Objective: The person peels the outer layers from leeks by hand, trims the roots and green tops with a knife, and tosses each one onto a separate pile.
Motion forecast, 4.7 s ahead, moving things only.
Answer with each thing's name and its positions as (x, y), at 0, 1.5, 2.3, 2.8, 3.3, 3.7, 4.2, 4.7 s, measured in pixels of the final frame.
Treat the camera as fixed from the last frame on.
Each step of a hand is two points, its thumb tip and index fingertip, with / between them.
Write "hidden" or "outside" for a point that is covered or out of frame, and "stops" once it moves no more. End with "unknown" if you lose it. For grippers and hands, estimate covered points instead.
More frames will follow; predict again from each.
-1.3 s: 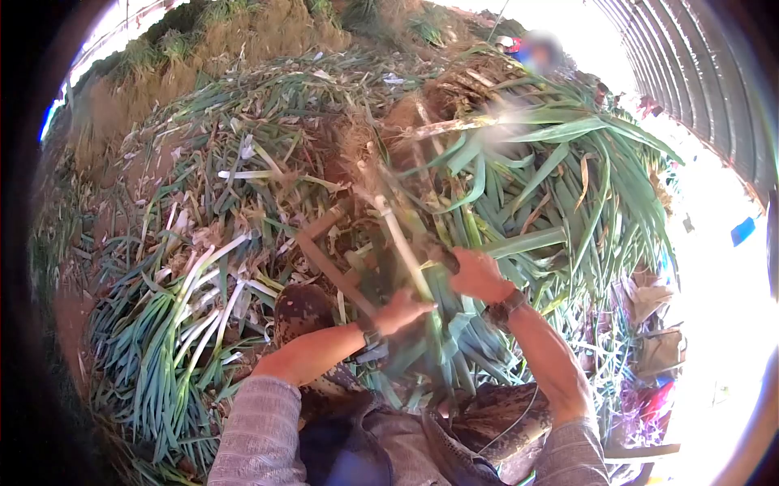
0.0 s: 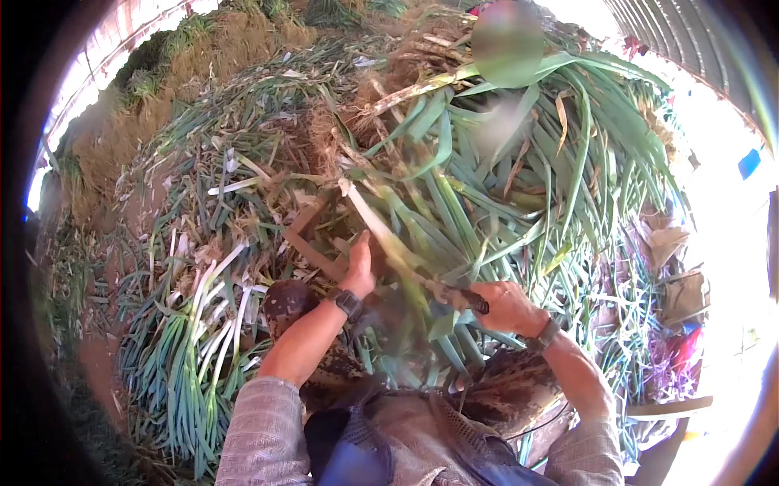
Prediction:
black-handled knife: (446, 293) (447, 281) (434, 276) (443, 214) (434, 228) (438, 238) (441, 243) (464, 254)
leek with white stalk: (402, 265) (383, 248) (373, 266) (395, 253) (377, 274) (342, 248) (143, 228) (199, 324)
leek with white stalk: hidden hidden hidden hidden hidden (394, 194) (394, 194) (398, 210)
left hand: (369, 227)/(386, 232) (376, 213)/(384, 212) (357, 200)/(363, 204) (408, 215)/(410, 222) (379, 204)/(394, 236) (326, 176)/(356, 201) (156, 167)/(145, 173) (376, 198)/(374, 197)
right hand: (480, 301)/(474, 292) (474, 304)/(478, 285) (468, 299)/(471, 280) (465, 246)/(471, 228) (467, 257)/(471, 242) (467, 266)/(469, 249) (470, 267)/(471, 248) (489, 279)/(489, 270)

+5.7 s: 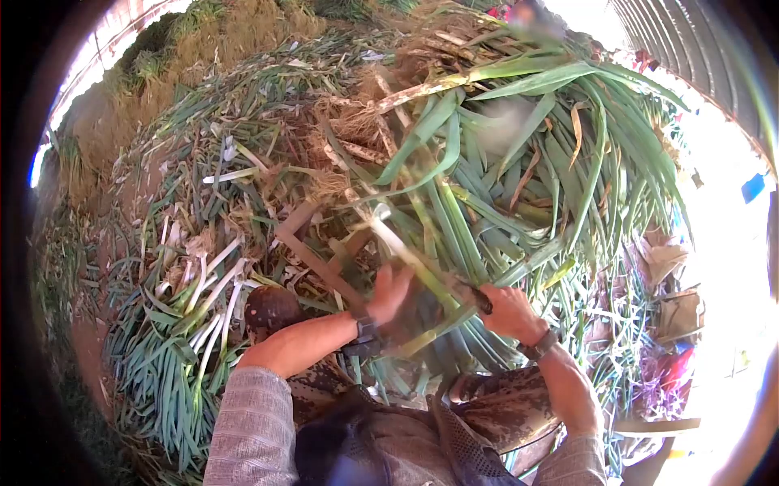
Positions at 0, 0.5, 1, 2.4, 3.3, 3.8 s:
black-handled knife: (458, 288) (421, 251) (423, 251) (463, 242) (465, 269) (469, 282)
leek with white stalk: (428, 279) (426, 278) (421, 269) (431, 284) (178, 190) (235, 370)
left hand: (409, 266)/(405, 265) (414, 262)/(412, 265) (413, 259)/(412, 264) (385, 209)/(388, 214) (91, 106)/(106, 108) (190, 202)/(188, 201)
right hand: (485, 302)/(485, 297) (439, 266)/(442, 255) (454, 269)/(454, 258) (474, 269)/(480, 255) (485, 297)/(486, 285) (494, 306)/(498, 297)

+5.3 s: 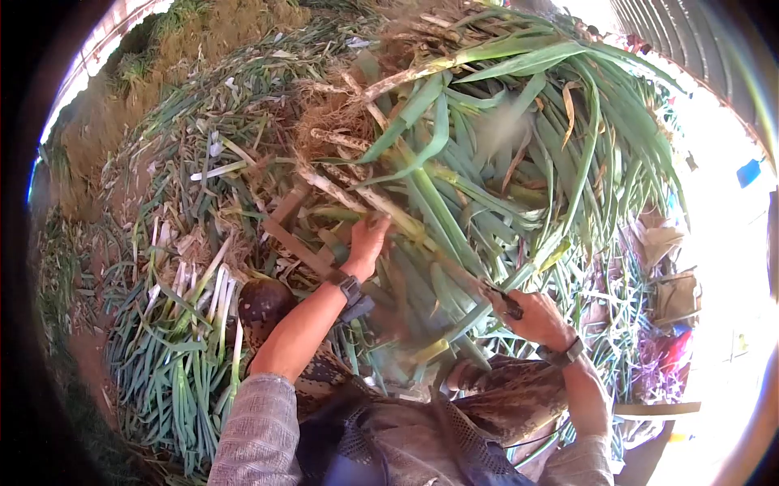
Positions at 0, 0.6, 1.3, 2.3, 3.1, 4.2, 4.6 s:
black-handled knife: (482, 289) (448, 251) (476, 250) (435, 247) (444, 254) (436, 237) (433, 245)
leek with white stalk: (411, 228) (398, 217) (415, 213) (434, 261) (429, 259) (423, 262) (414, 257)
left hand: (388, 212)/(387, 213) (371, 193)/(372, 191) (407, 203)/(415, 205) (446, 268)/(448, 268) (433, 260)/(440, 264) (379, 229)/(396, 225) (385, 226)/(401, 226)
right hand: (506, 308)/(511, 302) (474, 273)/(478, 262) (489, 272)/(495, 257) (466, 261)/(470, 252) (474, 274)/(477, 260) (455, 263)/(457, 248) (462, 268)/(460, 255)

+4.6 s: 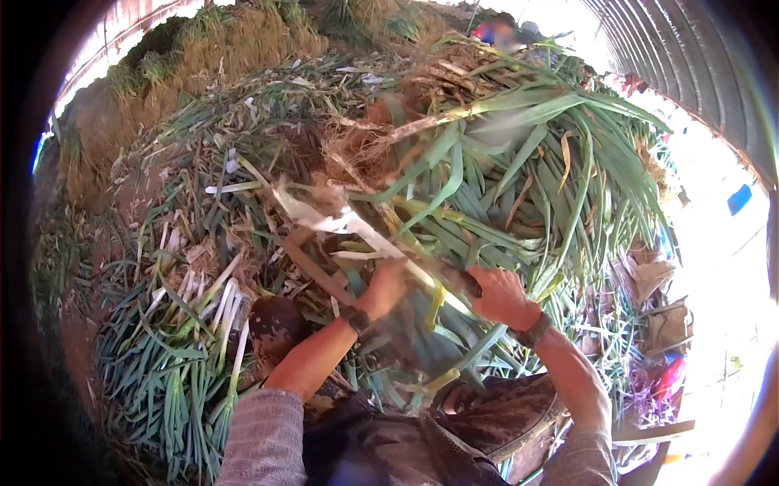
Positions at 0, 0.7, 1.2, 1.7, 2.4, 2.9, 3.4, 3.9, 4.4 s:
black-handled knife: (446, 272) (456, 281) (451, 267) (478, 299) (465, 276) (472, 289) (497, 317) (461, 278) (443, 260)
leek with white stalk: (428, 282) (421, 271) (419, 271) (437, 305) (434, 308) (437, 315) (438, 318) (435, 312) (440, 317)
slender leek: hidden (408, 245) (408, 245) (449, 283) (450, 287) (454, 295) (458, 290) (448, 283) (458, 298)
left hand: (403, 254)/(416, 255) (369, 224)/(376, 224) (371, 212)/(371, 212) (439, 274)/(442, 278) (438, 280)/(437, 279) (437, 282)/(438, 281) (392, 230)/(395, 233) (397, 234)/(417, 239) (409, 245)/(427, 247)
right hand: (470, 293)/(469, 281) (482, 293)/(484, 282) (471, 285)/(476, 274) (497, 312)/(503, 305) (484, 286)/(487, 280) (494, 306)/(496, 296) (522, 331)/(520, 321) (479, 291)/(482, 281) (467, 274)/(467, 261)

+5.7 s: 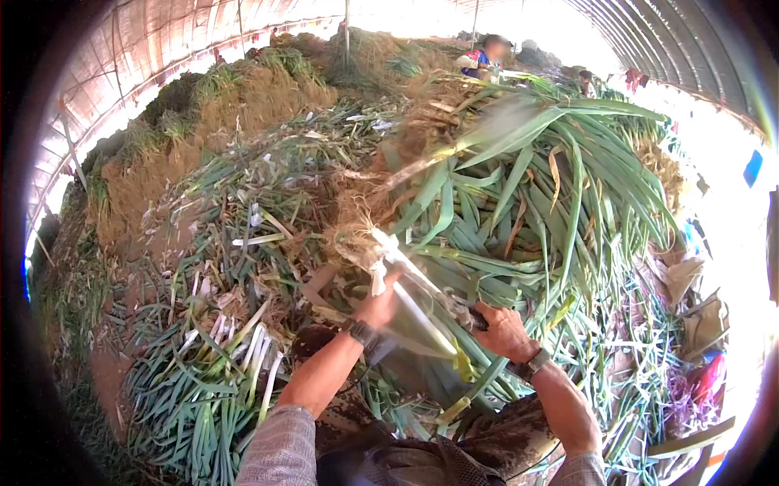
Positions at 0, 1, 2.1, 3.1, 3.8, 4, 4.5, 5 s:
black-handled knife: (448, 304) (453, 312) (460, 323) (451, 318) (467, 326) (473, 332) (426, 327) (426, 300)
leek with white stalk: (446, 347) (450, 349) (305, 240) (197, 393) stops
slender leek: (453, 310) (458, 328) (322, 242) (240, 350) (240, 350) (240, 350) hidden hidden
thick leafy leek: hidden hidden hidden (390, 302) (395, 288) (392, 297) (380, 316) (356, 318)
left hand: (400, 262)/(405, 256) (407, 269)/(404, 264) (177, 145)/(195, 163) (376, 291)/(376, 287) (366, 259)/(373, 259) (374, 259)/(382, 259) (367, 286)/(364, 295) (336, 283)/(342, 281)
right hand: (473, 320)/(477, 309) (475, 324)/(477, 314) (483, 340)/(483, 326) (472, 332)/(478, 323) (480, 340)/(483, 333) (486, 345)/(492, 341) (457, 335)/(458, 331) (441, 312)/(447, 303)

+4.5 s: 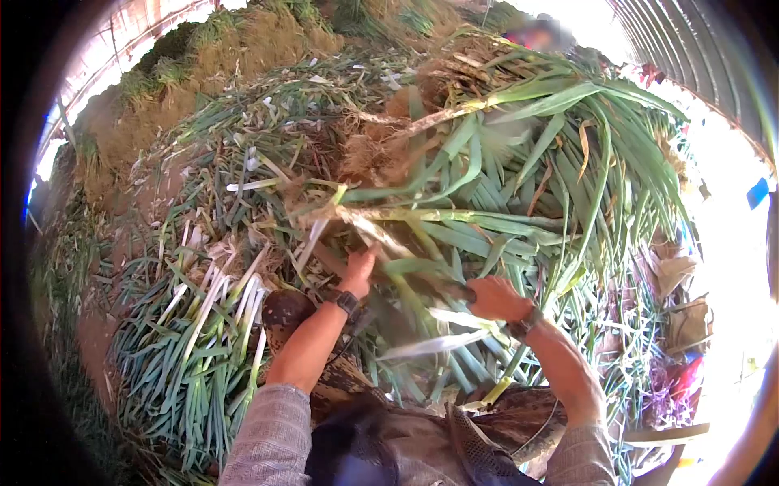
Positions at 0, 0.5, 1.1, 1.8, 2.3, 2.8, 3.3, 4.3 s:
black-handled knife: (441, 284) (443, 256) (444, 296) (447, 321) (429, 284) (454, 290) (465, 271) (450, 226)
thick leafy leek: (389, 270) (365, 270) (379, 270) (388, 273) (387, 263) (389, 265) (401, 245) (422, 246)
left hand: (378, 237)/(372, 246) (346, 231)/(351, 230) (344, 238)/(350, 234) (377, 248)/(377, 252) (370, 241)/(378, 250) (367, 247)/(353, 237) (393, 213)/(393, 212) (420, 213)/(417, 215)
right hand: (473, 296)/(473, 291) (458, 270)/(464, 261) (465, 312)/(466, 301) (471, 334)/(475, 322) (448, 296)/(455, 286) (479, 308)/(480, 293) (485, 296)/(488, 282) (466, 249)/(472, 235)

